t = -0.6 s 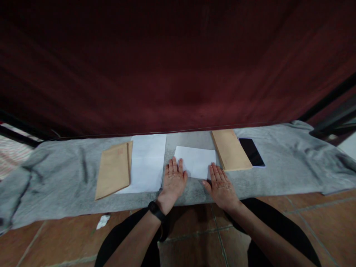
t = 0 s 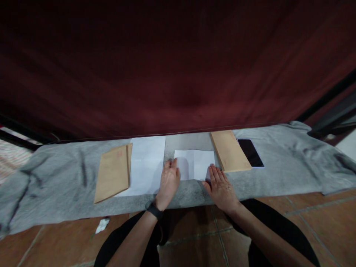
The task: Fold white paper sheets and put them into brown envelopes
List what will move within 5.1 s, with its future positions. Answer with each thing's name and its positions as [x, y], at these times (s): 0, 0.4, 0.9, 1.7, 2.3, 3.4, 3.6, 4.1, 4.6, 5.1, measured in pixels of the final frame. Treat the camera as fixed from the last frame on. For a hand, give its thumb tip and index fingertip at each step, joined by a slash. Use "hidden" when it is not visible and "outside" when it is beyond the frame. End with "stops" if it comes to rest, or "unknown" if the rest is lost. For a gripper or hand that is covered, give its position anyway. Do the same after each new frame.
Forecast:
left hand: [176, 169]/[176, 159] [172, 173]/[174, 162] [178, 171]/[177, 162] [185, 176]/[178, 165] [183, 173]/[178, 161] [188, 166]/[188, 156] [186, 166]/[185, 156] [185, 166]/[181, 156] [185, 167]/[184, 156] [186, 167]/[185, 156]
right hand: [204, 183]/[210, 167] [204, 180]/[206, 166] [194, 181]/[192, 169] [201, 181]/[206, 166] [206, 178]/[208, 166] [195, 166]/[197, 156] [197, 166]/[202, 155] [199, 165]/[206, 154] [190, 167]/[191, 157] [191, 164]/[192, 155]

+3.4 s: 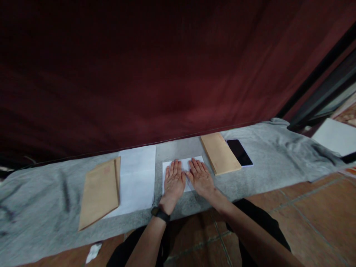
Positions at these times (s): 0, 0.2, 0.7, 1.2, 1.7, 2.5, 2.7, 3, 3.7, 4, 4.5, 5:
left hand: [181, 174]/[180, 163] [179, 174]/[177, 163] [178, 174]/[174, 164] [178, 175]/[176, 163] [179, 174]/[178, 164] [174, 172]/[167, 164] [174, 171]/[167, 163] [191, 173]/[188, 163] [180, 172]/[177, 162] [180, 175]/[178, 163] [178, 179]/[176, 168] [173, 181]/[168, 169]
right hand: [188, 173]/[189, 162] [190, 172]/[194, 160] [192, 171]/[198, 159] [183, 174]/[183, 164] [184, 171]/[184, 161] [191, 170]/[198, 158] [192, 170]/[198, 158] [194, 170]/[198, 159] [194, 170]/[199, 159] [188, 176]/[188, 164] [188, 181]/[188, 168] [196, 181]/[196, 167]

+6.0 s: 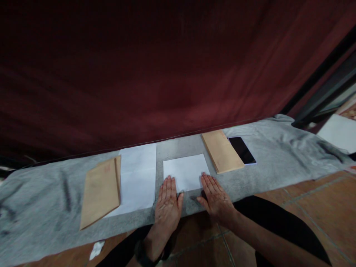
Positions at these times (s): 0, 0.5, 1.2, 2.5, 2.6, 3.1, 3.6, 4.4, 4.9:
folded white paper sheet: [186, 173] [187, 172] [186, 172] [183, 174] [183, 171] [182, 161] [187, 172] [185, 169] [185, 165]
left hand: [180, 195]/[175, 179] [187, 183]/[186, 168] [176, 174]/[170, 165] [172, 169]/[170, 166] [172, 167]/[172, 167] [179, 181]/[186, 177] [187, 195]/[193, 187] [175, 183]/[175, 183] [172, 169]/[172, 174]
right hand: [198, 198]/[201, 178] [191, 186]/[191, 170] [196, 174]/[200, 162] [194, 167]/[198, 156] [195, 165]/[198, 154] [205, 160]/[205, 146] [201, 176]/[195, 171] [202, 174]/[205, 182] [199, 165]/[200, 159]

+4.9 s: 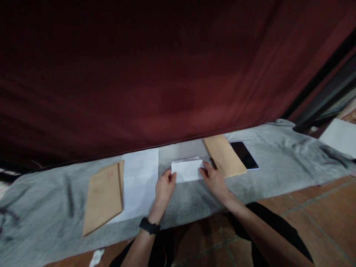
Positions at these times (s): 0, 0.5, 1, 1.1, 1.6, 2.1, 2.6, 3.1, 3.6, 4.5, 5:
left hand: [174, 174]/[175, 179] [174, 174]/[176, 174] [178, 190]/[181, 188] [178, 191]/[180, 191] [174, 175]/[175, 179] [173, 173]/[174, 175] [173, 171]/[174, 173] [174, 175]/[175, 176] [173, 174]/[173, 173] [197, 177]/[189, 166] [188, 177]/[180, 167]
right hand: [201, 170]/[202, 164] [200, 171]/[201, 161] [200, 183]/[197, 182] [203, 184]/[200, 184] [200, 169]/[201, 164] [200, 165]/[202, 159] [197, 167]/[195, 161] [186, 181]/[182, 172] [188, 180]/[186, 170] [192, 181]/[187, 170] [196, 175]/[196, 164]

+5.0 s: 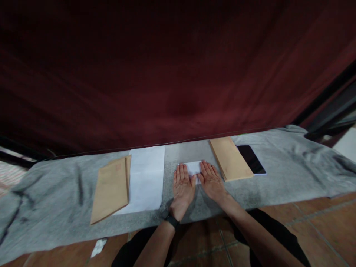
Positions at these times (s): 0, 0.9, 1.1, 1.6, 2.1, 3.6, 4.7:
left hand: [193, 177]/[185, 166] [186, 177]/[181, 166] [185, 177]/[180, 167] [204, 187]/[199, 172] [185, 181]/[180, 170] [197, 177]/[193, 166] [181, 174]/[176, 163]
right hand: [201, 175]/[201, 164] [197, 185]/[195, 172] [203, 180]/[202, 168] [204, 180]/[202, 168] [206, 178]/[205, 167] [201, 175]/[200, 165] [193, 187]/[193, 172]

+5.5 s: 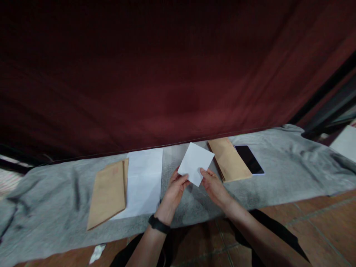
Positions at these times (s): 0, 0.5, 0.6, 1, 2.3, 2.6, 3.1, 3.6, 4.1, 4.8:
folded white paper sheet: [196, 164] [189, 173] stops
left hand: [188, 175]/[185, 166] [176, 175]/[172, 160] [176, 175]/[174, 159] [184, 176]/[185, 166] [187, 191]/[190, 179] [180, 194]/[189, 186] [185, 188]/[187, 185] [201, 182]/[202, 168] [192, 180]/[191, 166] [188, 179]/[180, 168]
right hand: [202, 169]/[194, 168] [204, 177]/[202, 172] [206, 179]/[204, 170] [207, 181]/[204, 173] [196, 196]/[196, 179] [198, 195]/[201, 178] [203, 191]/[205, 177] [196, 177]/[194, 167] [197, 177]/[198, 166] [201, 177]/[202, 165]

